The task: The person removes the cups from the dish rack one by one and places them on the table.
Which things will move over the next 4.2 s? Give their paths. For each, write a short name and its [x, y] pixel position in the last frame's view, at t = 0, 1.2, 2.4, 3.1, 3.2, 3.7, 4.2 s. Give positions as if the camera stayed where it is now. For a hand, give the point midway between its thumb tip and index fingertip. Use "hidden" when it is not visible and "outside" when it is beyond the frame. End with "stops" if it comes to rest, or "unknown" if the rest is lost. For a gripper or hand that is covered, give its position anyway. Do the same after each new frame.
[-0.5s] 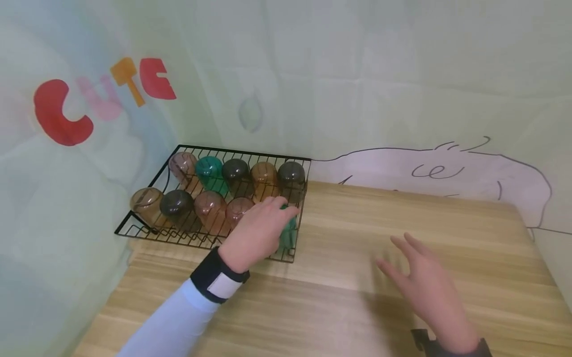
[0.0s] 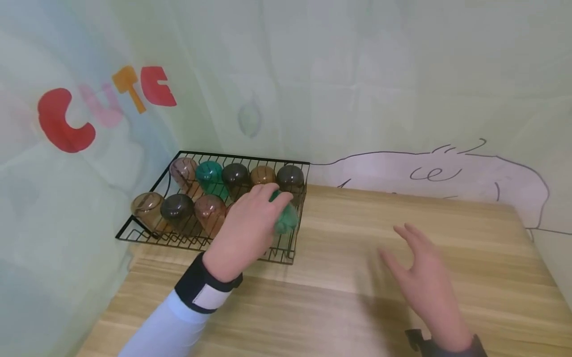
teal translucent cup: [284, 212] [337, 211] [343, 222] [359, 215] [374, 209] [461, 195] [493, 203]
left hand: [270, 211] [315, 216] [326, 228] [316, 218] [309, 215] [290, 207] [287, 207]
right hand: [375, 236] [346, 218] [335, 216] [353, 209] [367, 203] [454, 189] [485, 197]

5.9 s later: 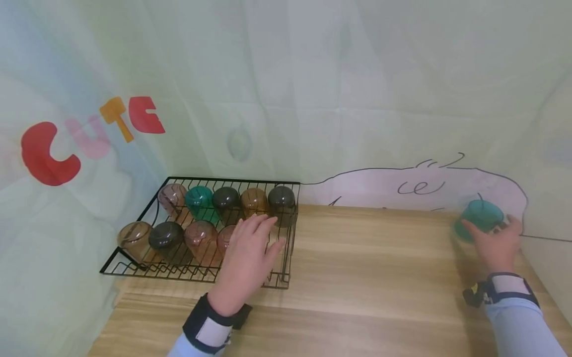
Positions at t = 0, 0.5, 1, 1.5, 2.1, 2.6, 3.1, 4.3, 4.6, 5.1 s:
pink translucent cup: [226, 240] hidden hidden hidden [239, 241] [253, 236] [270, 217] [325, 229] [329, 231] [338, 231]
left hand: [270, 229] [251, 223] unknown
right hand: [475, 218] [462, 208] [379, 225] [350, 248] [336, 262] [337, 255] [343, 247] [332, 228] stops

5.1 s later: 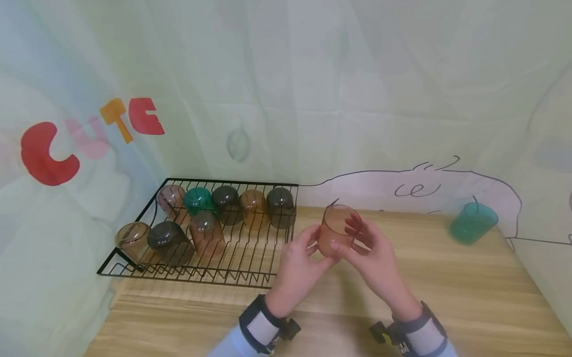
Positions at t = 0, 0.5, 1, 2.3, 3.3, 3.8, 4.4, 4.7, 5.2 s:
pink translucent cup: [337, 230] [338, 231] [369, 222] [436, 218] stops
left hand: [322, 237] [321, 237] [299, 232] [265, 228] [259, 226] [233, 210] [221, 219] [217, 221] [213, 224]
right hand: [330, 227] [329, 229] [360, 218] [426, 214] [427, 216] [426, 213] [346, 245] [338, 250] [331, 255]

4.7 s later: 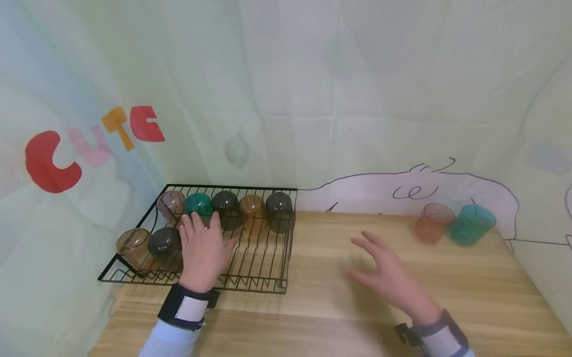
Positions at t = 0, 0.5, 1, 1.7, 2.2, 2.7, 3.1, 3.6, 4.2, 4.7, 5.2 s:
pink translucent cup: [205, 234] [205, 234] [204, 235] [209, 237] [226, 223] [258, 220] [281, 224] [301, 216] [325, 223] [323, 227] [326, 230]
left hand: [217, 225] [213, 228] [211, 231] [215, 233] [227, 220] [251, 217] [272, 224] [283, 225] [307, 233] [311, 231] [315, 236]
right hand: [337, 252] [329, 257] [330, 256] [337, 249] [350, 235] [354, 232] [352, 234] [344, 236] [331, 235] [330, 233] [332, 229]

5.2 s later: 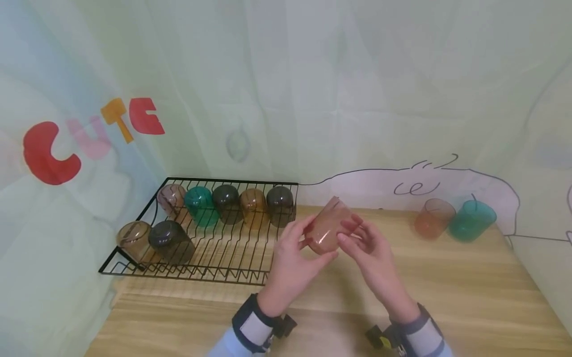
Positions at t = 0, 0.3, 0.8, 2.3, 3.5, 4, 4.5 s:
pink translucent cup: [329, 226] [330, 228] [335, 230] [394, 212] [400, 215] stops
left hand: [316, 232] [316, 234] [319, 238] [276, 226] [273, 227] [249, 220] [206, 215]
right hand: [333, 225] [331, 227] [332, 226] [385, 209] [393, 212] [393, 214] [400, 214]

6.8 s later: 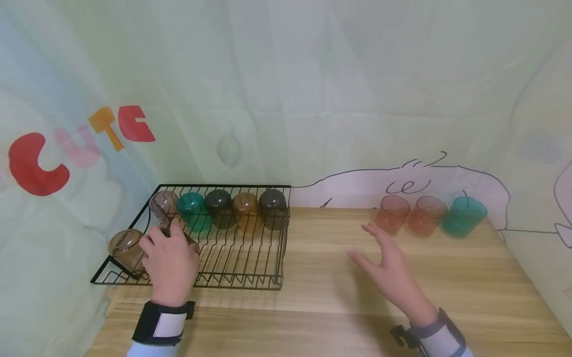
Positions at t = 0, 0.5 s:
dark gray translucent cup: [177, 238] [201, 216]
left hand: [176, 232] [199, 210]

